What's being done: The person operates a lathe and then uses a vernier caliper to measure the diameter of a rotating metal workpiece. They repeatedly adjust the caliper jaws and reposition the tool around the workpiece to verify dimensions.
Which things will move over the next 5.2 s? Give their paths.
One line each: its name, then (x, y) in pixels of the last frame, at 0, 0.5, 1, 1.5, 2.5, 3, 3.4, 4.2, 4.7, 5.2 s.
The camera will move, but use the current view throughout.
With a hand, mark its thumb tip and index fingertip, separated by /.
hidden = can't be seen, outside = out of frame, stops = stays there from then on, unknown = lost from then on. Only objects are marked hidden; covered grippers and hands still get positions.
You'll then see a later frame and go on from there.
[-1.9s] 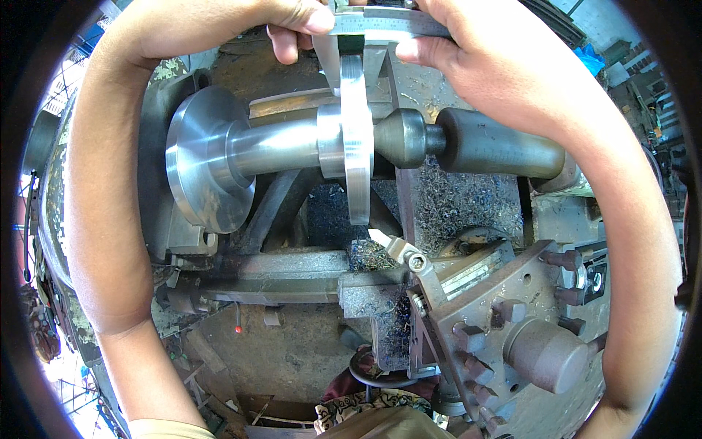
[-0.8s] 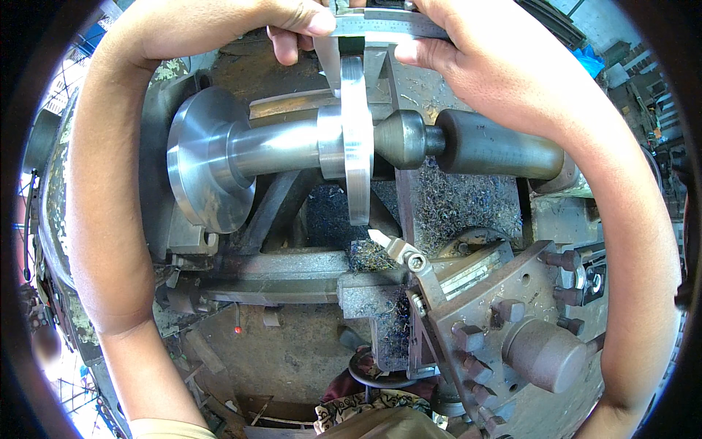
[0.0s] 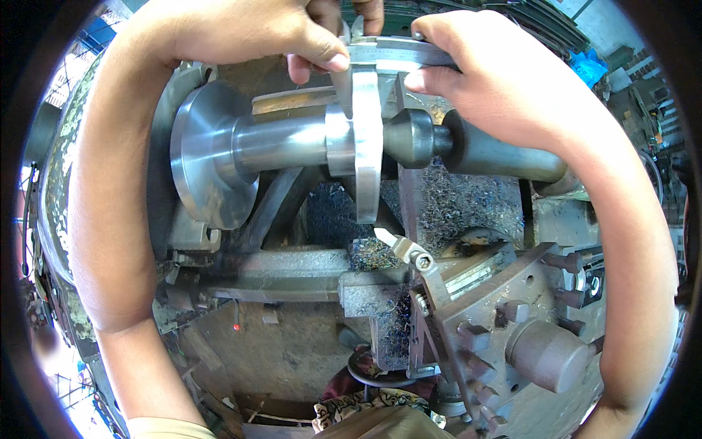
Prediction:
steel vernier caliper: (401, 54) (418, 51) (401, 55) (401, 57) (401, 56) (399, 53) (400, 44) (401, 36) (402, 25) (402, 24)
left hand: (344, 68)/(351, 41) (322, 75)/(337, 52) (340, 75)/(355, 38) (333, 78)/(350, 39) (339, 80)/(360, 41) (348, 65)/(365, 35) (347, 58)/(369, 34) (352, 52)/(371, 20) (346, 47)/(365, 18) (349, 42)/(369, 7)
right hand: (419, 74)/(427, 35) (441, 70)/(448, 22) (424, 84)/(445, 52) (436, 86)/(461, 78) (421, 79)/(456, 75) (412, 75)/(454, 74) (408, 57)/(452, 59) (410, 53)/(449, 50) (414, 48)/(449, 42) (407, 43)/(448, 36)

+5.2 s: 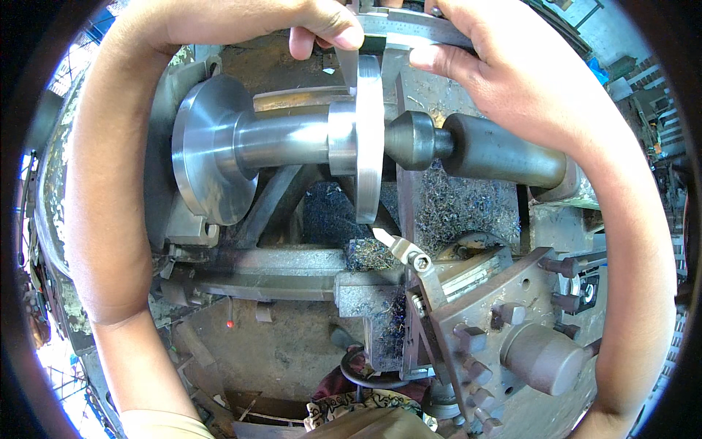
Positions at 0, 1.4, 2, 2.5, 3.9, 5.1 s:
steel vernier caliper: (410, 26) outside outside outside (441, 7) (419, 25)
flanged steel workpiece: (287, 138) (300, 137) (302, 138) (277, 145) (286, 141) (286, 141)
left hand: (357, 42)/(378, 8) (352, 78)/(370, 29) outside (343, 85)/(328, 27) (366, 2)/(361, 5) (371, 35)/(374, 14)
right hand: (414, 46)/(454, 41) outside (463, 17)/(485, 9) (434, 6)/outside (455, 32)/(472, 5) (442, 46)/(471, 39)

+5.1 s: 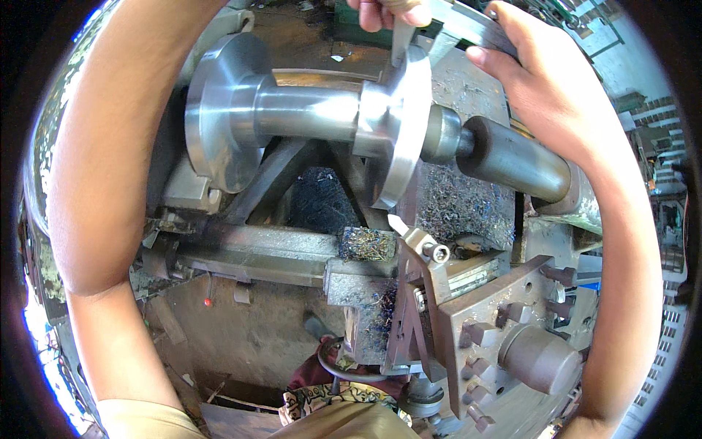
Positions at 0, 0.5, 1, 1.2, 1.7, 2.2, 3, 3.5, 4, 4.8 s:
steel vernier caliper: (469, 26) (464, 26) (462, 28) (462, 27) (462, 28) (462, 28) outside hidden (581, 377) (536, 317)
left hand: (428, 24)/(432, 5) (427, 23)/(437, 3) (428, 28)/(435, 10) (421, 29)/(431, 7) (424, 32)/(434, 9) (423, 30)/(432, 9) outside (103, 416)/(139, 317) (305, 388)/(303, 381) (313, 414)/(311, 408)
right hand: (484, 51)/(511, 51) (468, 45)/(486, 23) (468, 50)/(483, 21) (466, 50)/(479, 12) (467, 53)/(479, 17) (468, 52)/(482, 25) outside unknown

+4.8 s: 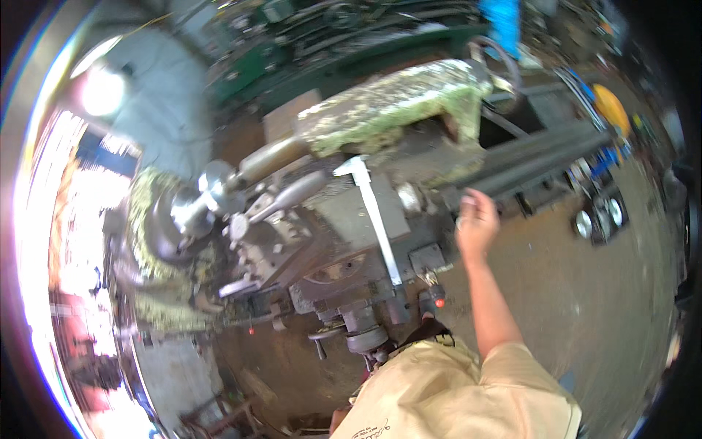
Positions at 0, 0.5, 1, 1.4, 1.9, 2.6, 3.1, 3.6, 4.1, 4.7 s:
carriage handwheel: (329, 331) (329, 331) (329, 331) (335, 329) (336, 328) (339, 329) (342, 328) (345, 328) (337, 328) (330, 331)
cross-slide crank with dial: (369, 344) (369, 344) (367, 346) (349, 350) (327, 346) (323, 343) (310, 341) (307, 340) (318, 343) (360, 341)
left hand: (360, 409)/(358, 404) (357, 383)/(357, 384) (323, 356)/(323, 357) (317, 328)/(333, 330) (326, 325)/(336, 330) (328, 327)/(337, 333) (328, 329)/(332, 334) (328, 328)/(333, 332) (318, 331)/(300, 329) (364, 346)/(365, 333)
right hand: (467, 200)/(469, 194) (455, 298)/(456, 295) (405, 348)/(404, 341) (383, 360)/(383, 362) (395, 364)/(397, 363) (396, 356)/(399, 328) (370, 346)/(394, 318) (369, 346)/(393, 318) (376, 346)/(395, 319) (432, 294)/(438, 290)

